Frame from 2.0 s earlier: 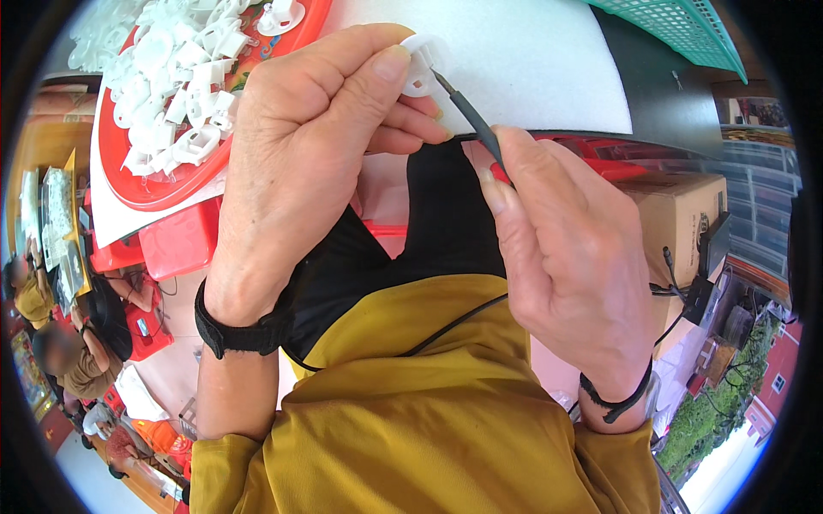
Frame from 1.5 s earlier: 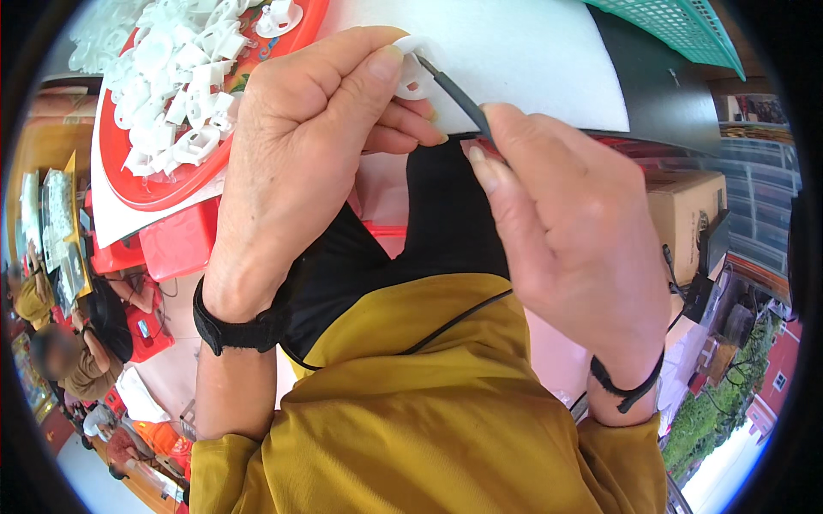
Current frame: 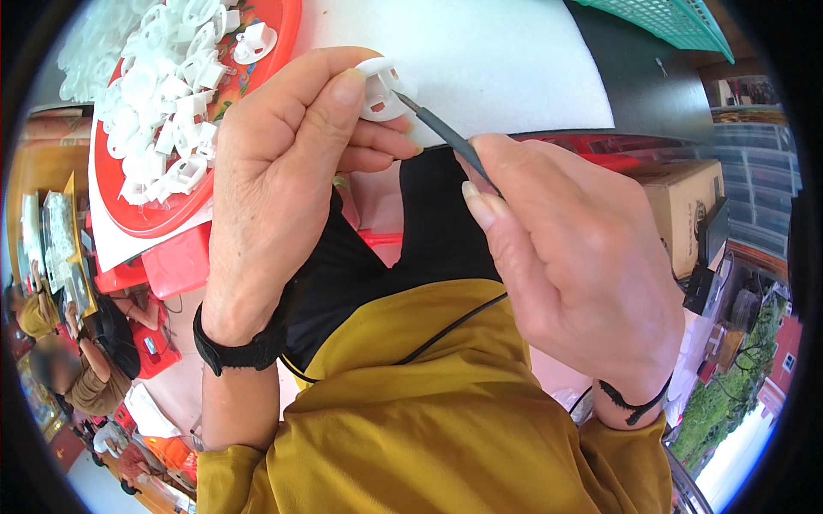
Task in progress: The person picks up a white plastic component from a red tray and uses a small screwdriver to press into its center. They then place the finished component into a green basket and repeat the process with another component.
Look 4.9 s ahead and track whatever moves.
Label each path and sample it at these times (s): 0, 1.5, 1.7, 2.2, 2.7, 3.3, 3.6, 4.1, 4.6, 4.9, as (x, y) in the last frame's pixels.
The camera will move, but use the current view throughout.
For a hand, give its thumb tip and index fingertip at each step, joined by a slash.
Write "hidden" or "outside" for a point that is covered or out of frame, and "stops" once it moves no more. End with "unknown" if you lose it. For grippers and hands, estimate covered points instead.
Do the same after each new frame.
small dark screwdriver: (467, 152) (451, 143) (440, 145) (444, 155) (473, 60) (459, 64) (451, 69) (446, 71) (444, 69) (439, 76)
left hand: (358, 69)/(391, 64) (374, 80)/(395, 67) (378, 84)/(393, 69) (359, 71)/(389, 63) (362, 72)/(393, 71) (352, 85)/(384, 75) (348, 85)/(380, 73) (358, 86)/(383, 75) (357, 85)/(386, 72) (351, 88)/(390, 74)
right hand: (505, 208)/(498, 165) (489, 200)/(480, 159) (469, 211)/(462, 155) (467, 218)/(462, 157) (438, 84)/(436, 78) (440, 99)/(428, 92) (431, 101)/(426, 99) (436, 106)/(436, 104) (423, 99)/(425, 102) (418, 114)/(434, 113)

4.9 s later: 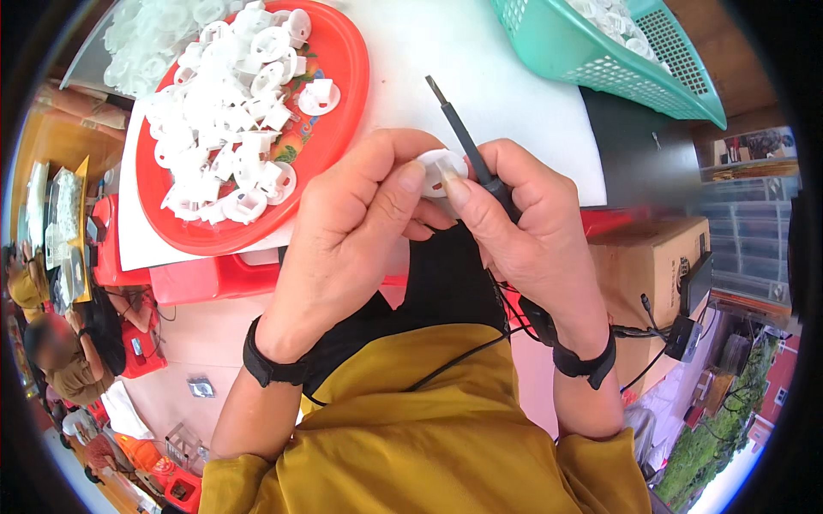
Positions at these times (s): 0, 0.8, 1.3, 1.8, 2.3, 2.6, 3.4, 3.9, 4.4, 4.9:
small dark screwdriver: (477, 161) (697, 35) (362, 60) (332, 48) (521, 119) (504, 124) (530, 132) (539, 138) (528, 157) (521, 162)
white round plastic component: (441, 172) (648, 2) hidden hidden hidden hidden hidden hidden hidden hidden
white round plastic component: (319, 96) (319, 96) (319, 96) (311, 80) (448, 164) (436, 170) (445, 153) (437, 157) (443, 167) (442, 171)
left hand: (414, 166)/(439, 154) (431, 176)/(444, 159) (444, 188)/(454, 166) (436, 191)/(448, 164) (423, 187)/(440, 111) (429, 173)/(442, 146) (421, 152)/(442, 129) (401, 157)/(429, 132) (417, 159)/(440, 140) (418, 156)/(439, 143)
right hand: (458, 191)/(468, 190) (655, 16)/(655, 34) (350, 82)/(366, 62) (327, 83)/(361, 62) (471, 143)/(474, 168) (458, 143)/(460, 173) (468, 156)/(468, 165) (471, 158)/(464, 174) (467, 178)/(471, 169) (462, 185)/(461, 179)

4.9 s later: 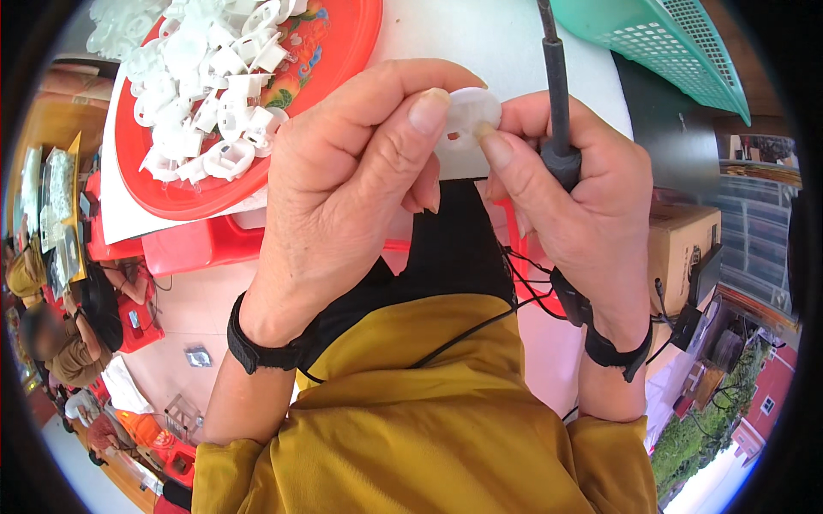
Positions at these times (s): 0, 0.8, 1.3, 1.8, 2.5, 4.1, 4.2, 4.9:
small dark screwdriver: (559, 118) (553, 117) (544, 113) (543, 111) (558, 106) (521, 114) (520, 112) (535, 104)
white round plastic component: (468, 120) (469, 121) (465, 123) (464, 121) (462, 121) (447, 125) (447, 124) (449, 117)
left hand: (442, 97)/(463, 90) (442, 102)/(465, 89) (442, 101)/(465, 87) (443, 99)/(464, 89) (433, 90)/(453, 89) (469, 131)/(486, 94) (462, 131)/(477, 96) (438, 127)/(454, 94)
right hand: (490, 139)/(487, 132) (487, 140)/(482, 130) (480, 140)/(482, 135) (480, 139)/(477, 137) (491, 123)/(497, 138) (480, 135)/(483, 133) stops

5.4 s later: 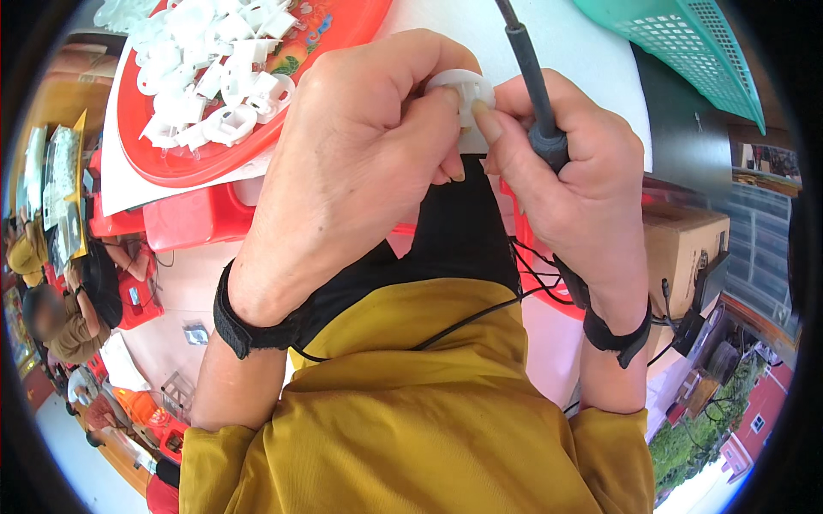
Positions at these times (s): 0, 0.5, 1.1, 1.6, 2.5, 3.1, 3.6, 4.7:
small dark screwdriver: (539, 100) (543, 103) (543, 108) (551, 96) (583, 73) (566, 153) (559, 171) (541, 176)
white round plastic component: (460, 96) (462, 98) (474, 100) (471, 98) (490, 88) (476, 80) (479, 83) (476, 93)
left hand: (448, 98)/(465, 98) (450, 97)/(465, 95) (447, 100)/(463, 84) (447, 95)/(470, 81) (475, 70)/(479, 58) (457, 42)/(477, 62) (468, 56)/(478, 62) (493, 61)/(496, 62)
right hand: (490, 118)/(493, 116) (490, 115)/(491, 114) (502, 119)/(497, 112) (497, 113)/(496, 110) (509, 100)/(507, 106) (560, 188)/(544, 165) (576, 205)/(564, 176) (550, 210)/(543, 188)

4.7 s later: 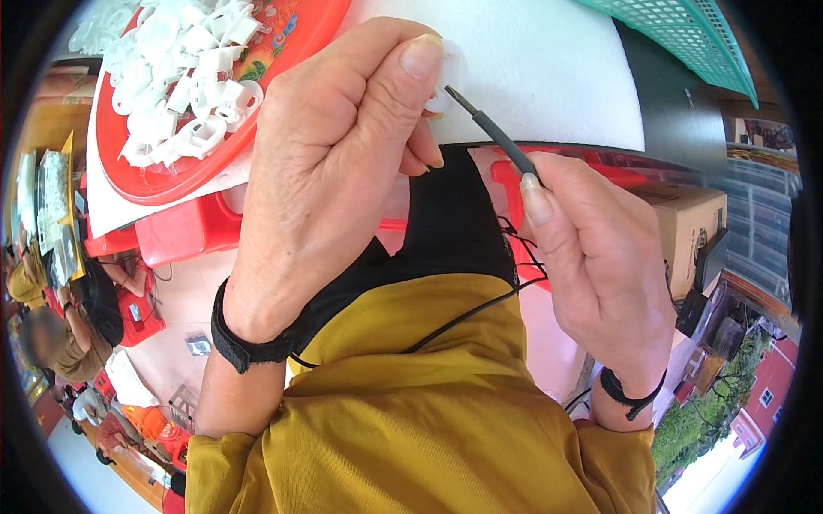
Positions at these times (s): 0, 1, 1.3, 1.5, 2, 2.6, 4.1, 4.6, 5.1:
small dark screwdriver: (521, 159) (505, 159) (508, 161) (510, 160) (498, 157) (515, 161) (526, 163) (512, 160) (500, 162)
left hand: (449, 36)/(461, 41) (429, 33)/(428, 45) (439, 29)/(457, 37) (425, 37)/(444, 43) (439, 42)/(462, 43) (423, 33)/(451, 45) (425, 44)/(441, 51) (425, 50)/(441, 56) (422, 51)/(440, 63)
right hand: (533, 196)/(525, 172) (523, 195)/(514, 177) (525, 194)/(515, 175) (524, 196)/(516, 176) (514, 195)/(501, 182) (528, 197)/(519, 178) (543, 199)/(528, 163) (535, 196)/(521, 156) (526, 213)/(519, 167)

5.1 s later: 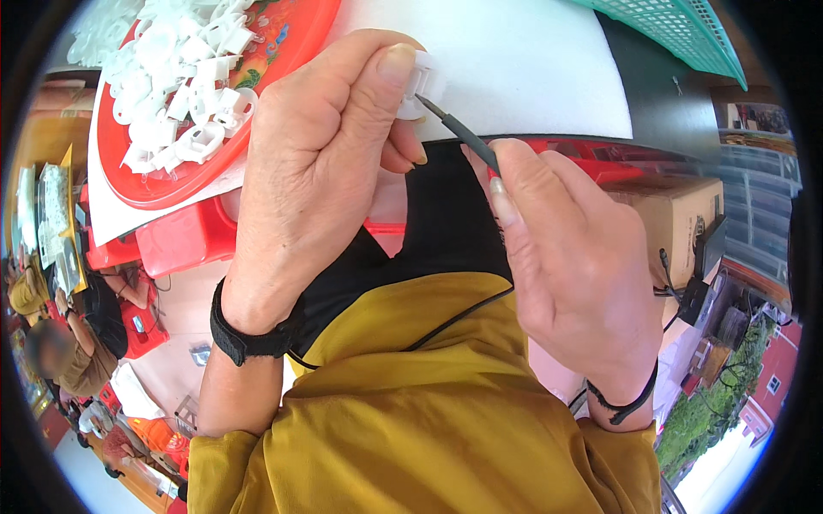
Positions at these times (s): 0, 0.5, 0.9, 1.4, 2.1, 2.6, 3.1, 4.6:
small dark screwdriver: (489, 157) (451, 177) (504, 177) (503, 174) (483, 160) (465, 152) (485, 165) (448, 179)
white round plastic component: (415, 85) (414, 103) (421, 108) (417, 91) (412, 88) (405, 85) (408, 84) (401, 79)
left hand: (407, 54)/(427, 65) (411, 53)/(432, 76) (412, 65)/(438, 76) (394, 58)/(433, 53) (393, 57)/(428, 52) (388, 53)/(422, 47) (367, 58)/(418, 41) (375, 65)/(410, 39)
right hand: (517, 205)/(508, 161) (474, 228)/(474, 176) (517, 221)/(513, 182) (525, 213)/(518, 178) (507, 205)/(501, 168) (489, 209)/(481, 160) (503, 219)/(501, 169) (466, 250)/(462, 170)

